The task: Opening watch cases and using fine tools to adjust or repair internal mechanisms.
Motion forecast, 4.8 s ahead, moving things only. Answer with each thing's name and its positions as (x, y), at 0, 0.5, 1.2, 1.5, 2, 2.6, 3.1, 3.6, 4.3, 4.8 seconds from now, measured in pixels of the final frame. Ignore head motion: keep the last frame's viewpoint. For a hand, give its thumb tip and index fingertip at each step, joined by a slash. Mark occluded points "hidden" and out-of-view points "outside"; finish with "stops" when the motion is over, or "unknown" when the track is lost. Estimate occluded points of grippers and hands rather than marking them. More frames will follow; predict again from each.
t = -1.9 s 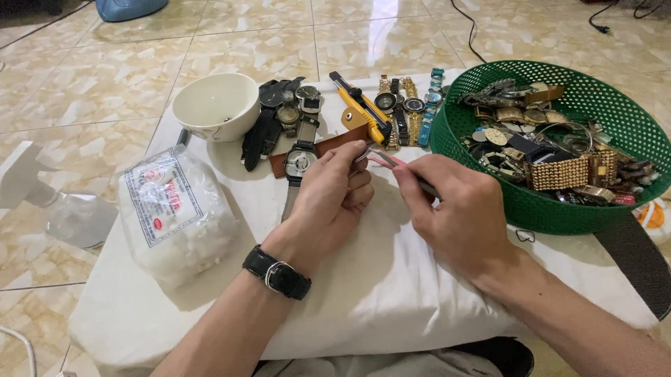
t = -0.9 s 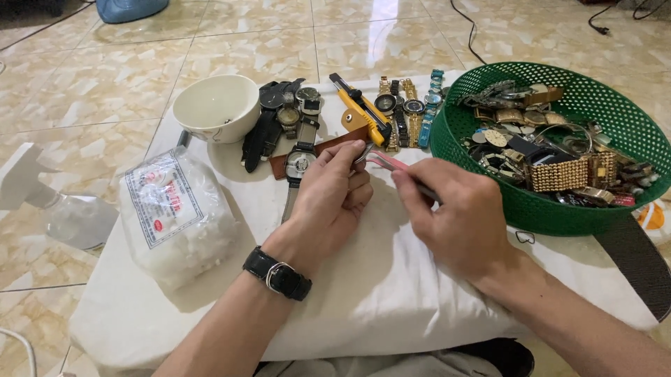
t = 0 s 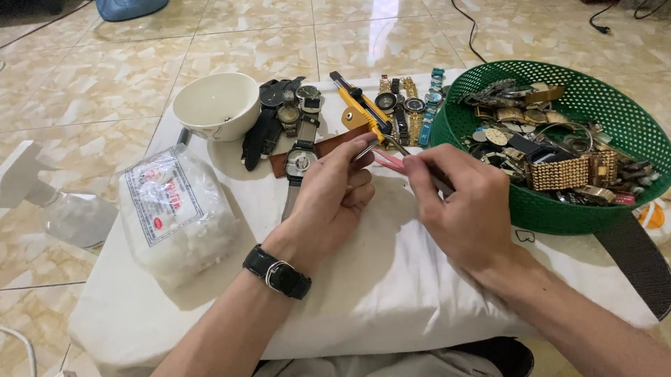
metal tweezers with cotton at the tip: (417, 163) (411, 169) (410, 172) (410, 171) (411, 171) (405, 172) (407, 172) (410, 168) (407, 171) (413, 168)
left hand: (359, 142)/(374, 136) (360, 141)/(362, 151) (360, 142)/(360, 150) (361, 142)/(361, 150) (360, 142)/(358, 153) (357, 143)/(370, 134) (354, 145)/(355, 153) (354, 144)/(358, 150) (356, 137)/(357, 147) (357, 138)/(362, 145)
right hand: (412, 163)/(415, 167) (408, 169)/(407, 170) (404, 171)/(403, 172) (403, 171)/(404, 170) (407, 170)/(407, 170) (402, 172)/(401, 172) (404, 172)/(404, 174) (408, 168)/(407, 170) (402, 171)/(404, 172) (408, 168)/(407, 171)

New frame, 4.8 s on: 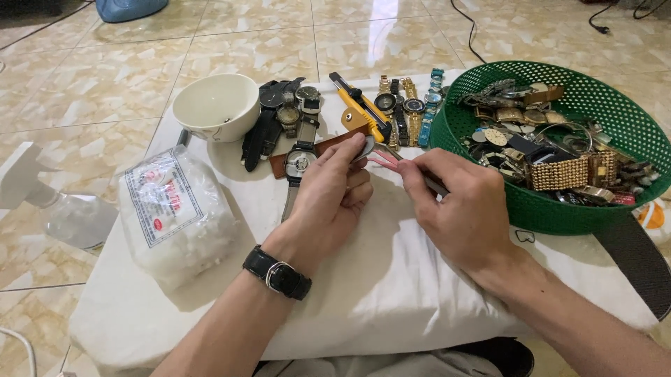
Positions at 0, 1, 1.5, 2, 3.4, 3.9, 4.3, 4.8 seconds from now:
right hand: (409, 169)/(408, 171) (402, 170)/(402, 171) (398, 180)/(396, 173) (404, 172)/(404, 172) (405, 171)/(405, 171) (403, 171)/(406, 172) (401, 177)/(399, 174) (404, 171)/(406, 174)

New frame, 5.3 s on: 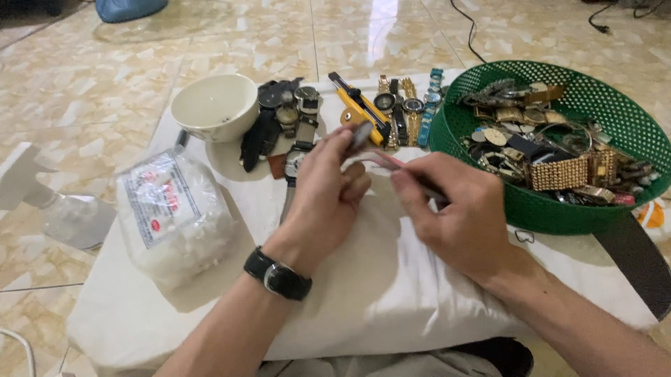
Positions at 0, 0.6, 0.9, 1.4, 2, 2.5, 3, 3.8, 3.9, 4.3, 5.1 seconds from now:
round metal watch case back: (359, 137) (353, 132) (361, 135) (363, 136) (365, 132) (371, 145) (372, 143) (347, 142) (340, 140) hidden hidden
metal tweezers with cotton at the tip: (407, 176) (382, 187) (380, 187) (415, 159) (411, 161) (406, 166) (404, 166) (410, 165) (410, 163) (346, 88) (331, 88)
left hand: (344, 135)/(356, 124) (343, 131)/(355, 120) (349, 132)/(364, 126) (342, 131)/(363, 126) (357, 121)/(373, 138) (359, 122)/(384, 145) (358, 126)/(379, 149) (326, 120)/(358, 134) (322, 115)/(342, 135) (374, 148)/(379, 147) (449, 173)/(439, 168)
right hand: (398, 179)/(398, 174) (379, 195)/(385, 183) (377, 196)/(380, 183) (411, 160)/(412, 165) (408, 166)/(409, 170) (399, 166)/(399, 163) (395, 168)/(399, 161) (404, 168)/(406, 165) (403, 167)/(403, 163) (340, 91)/(353, 93) (344, 85)/(343, 78)

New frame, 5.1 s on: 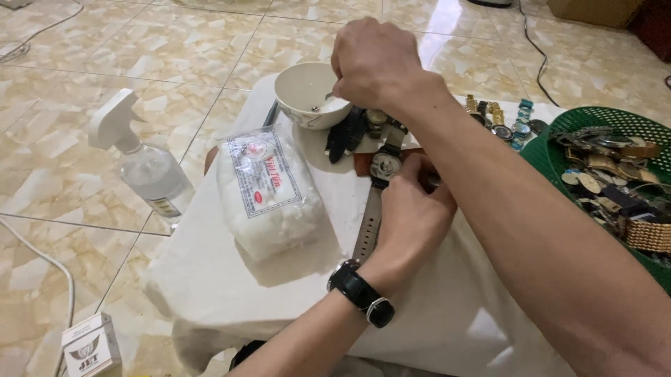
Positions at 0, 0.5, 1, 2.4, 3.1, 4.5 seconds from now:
round metal watch case back: hidden (398, 155) (379, 154) (370, 155) stops
metal tweezers with cotton at the tip: (335, 92) (454, 151) (425, 181) (417, 172) (416, 173) (411, 175)
left hand: (456, 179)/(446, 173) (386, 151)/(395, 148) (371, 139)/(378, 150) (367, 145)/(369, 149) (366, 144)/(371, 146) (364, 142)/(366, 150)
right hand: (349, 89)/(347, 82) (447, 143)/(446, 156) (426, 186)/(429, 191) (415, 174)/(419, 181) (413, 175)/(417, 182) (409, 178)/(413, 182)

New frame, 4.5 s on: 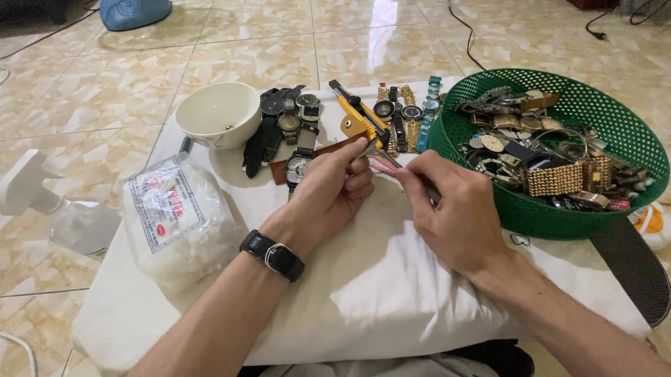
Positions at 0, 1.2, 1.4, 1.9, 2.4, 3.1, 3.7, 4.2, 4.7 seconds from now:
left hand: (361, 141)/(362, 149) (369, 136)/(378, 150) (369, 137)/(371, 154) (368, 138)/(368, 158) (367, 138)/(375, 149) (368, 134)/(371, 151) (367, 132)/(372, 148) (366, 138)/(365, 160) (360, 142)/(363, 158)

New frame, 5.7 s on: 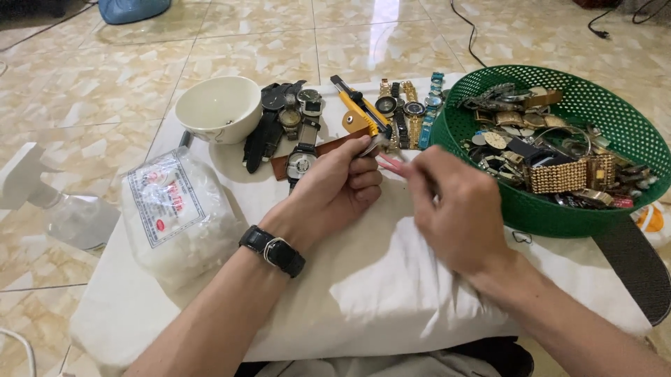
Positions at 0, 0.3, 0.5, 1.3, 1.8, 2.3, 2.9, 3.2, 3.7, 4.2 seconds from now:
round metal watch case back: (370, 146) (374, 145) (373, 146) (375, 147) (373, 148) (372, 143) (368, 142) (372, 141) (386, 136) (381, 137)
metal tweezers with cotton at the tip: (411, 168) (401, 171) (409, 168) (415, 168) (414, 170) (414, 166) (414, 165) (414, 166) (423, 158) (422, 155)
left hand: (366, 137)/(368, 148) (365, 137)/(360, 151) (365, 136)/(372, 146) (372, 136)/(368, 150) (370, 134)/(372, 147) (365, 128)/(373, 143) (364, 124)/(369, 143) (365, 124)/(370, 142) (381, 140)/(391, 134) (374, 140)/(383, 133)
right hand: (410, 168)/(412, 174) (399, 173)/(397, 173) (406, 169)/(408, 176) (410, 172)/(412, 177) (410, 173)/(415, 181) (413, 167)/(417, 176) (412, 168)/(416, 177) (412, 168)/(414, 177) (422, 160)/(424, 171) (420, 159)/(424, 170)

